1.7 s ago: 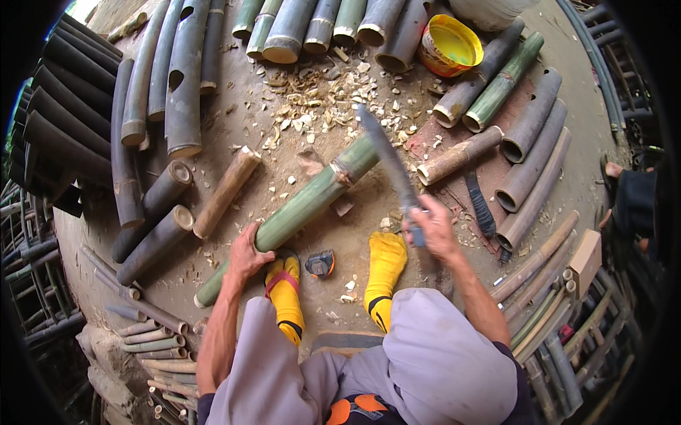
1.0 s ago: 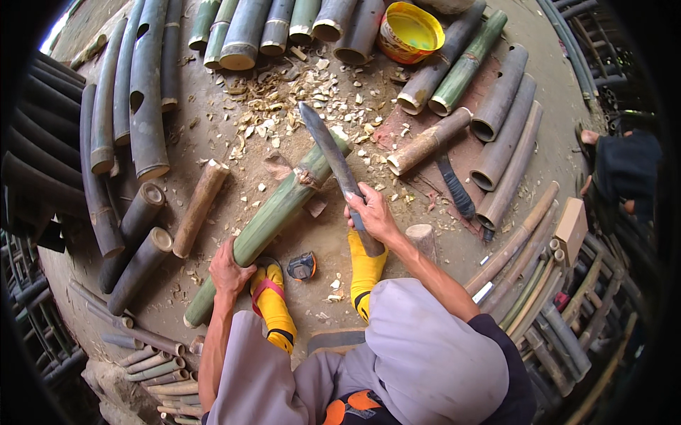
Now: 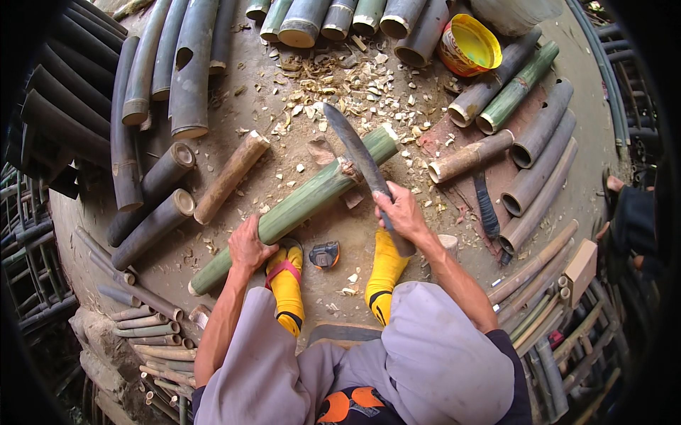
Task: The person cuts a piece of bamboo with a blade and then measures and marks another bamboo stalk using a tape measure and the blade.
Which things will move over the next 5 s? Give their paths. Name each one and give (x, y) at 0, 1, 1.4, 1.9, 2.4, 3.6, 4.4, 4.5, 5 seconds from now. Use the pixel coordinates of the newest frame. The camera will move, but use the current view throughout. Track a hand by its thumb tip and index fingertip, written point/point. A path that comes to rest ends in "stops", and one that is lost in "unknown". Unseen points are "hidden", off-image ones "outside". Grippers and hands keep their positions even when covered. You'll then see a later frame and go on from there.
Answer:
long green bamboo piece: (295, 208) (292, 210) (292, 210) (290, 214) (288, 214) (286, 216) (294, 232) stops
machete: (370, 172) (397, 146) (380, 170) (417, 146) (351, 181) (347, 184) (342, 195) (364, 183) (322, 247)
left hand: (274, 245)/(262, 218) (271, 249)/(258, 221) (269, 249)/(256, 221) (269, 249)/(256, 223) (268, 250)/(254, 224) (265, 252)/(251, 224) (287, 276)/(265, 251) (287, 276)/(266, 252) (292, 271)/(274, 247)
right hand: (378, 190)/(379, 196) (391, 172)/(389, 181) (369, 190)/(371, 199) (396, 173)/(392, 182) (362, 193)/(367, 204) (358, 198)/(364, 207) (367, 235)/(356, 202) (371, 230)/(367, 192) (360, 245)/(343, 219)

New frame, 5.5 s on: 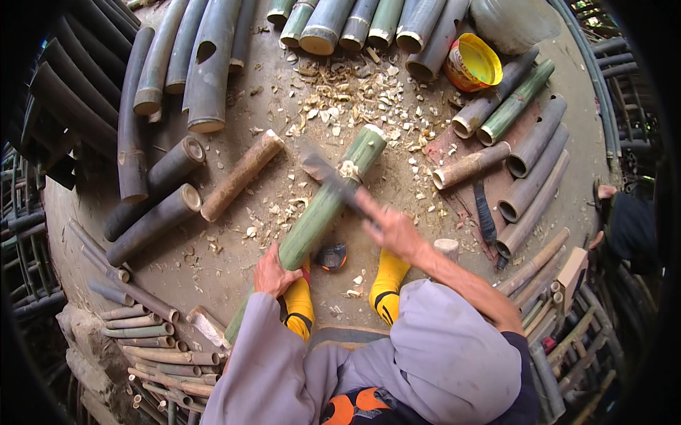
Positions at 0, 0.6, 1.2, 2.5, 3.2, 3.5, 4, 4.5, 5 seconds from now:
long green bamboo piece: (306, 231) (306, 228) (308, 227) (304, 225) (309, 225) (309, 224) (309, 222) stops
machete: (349, 193) (336, 218) (355, 178) (340, 200) (401, 141) (397, 147) (352, 183) (345, 208) (354, 176)
left hand: (300, 272)/(282, 251) (299, 271)/(285, 242) (299, 266)/(284, 241) (296, 265)/(279, 238) (301, 260)/(284, 238) stops
right hand: (369, 230)/(358, 201) (371, 223)/(366, 193) (383, 206)/(381, 173) (375, 229)/(362, 200) (392, 192)/(389, 155) (387, 195)/(384, 159) (385, 207)/(372, 179) (384, 214)/(373, 182) (384, 214)/(370, 178)

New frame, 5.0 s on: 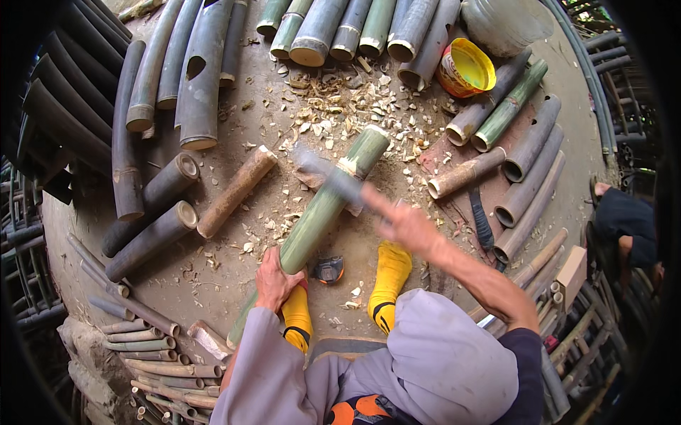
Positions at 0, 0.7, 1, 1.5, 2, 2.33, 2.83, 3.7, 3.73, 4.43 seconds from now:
machete: (349, 189) (347, 200) (351, 192) (334, 240) (368, 172) (337, 233) (394, 142) (385, 156) (361, 175) (356, 205)
right hand: (380, 226)/(365, 192) (386, 215)/(371, 189) (392, 208)/(381, 179) (376, 238)/(361, 210) (387, 205)/(378, 173) (376, 236)/(361, 211) (389, 200)/(381, 168) (386, 207)/(379, 175) (382, 213)/(374, 182) (389, 226)/(376, 199)

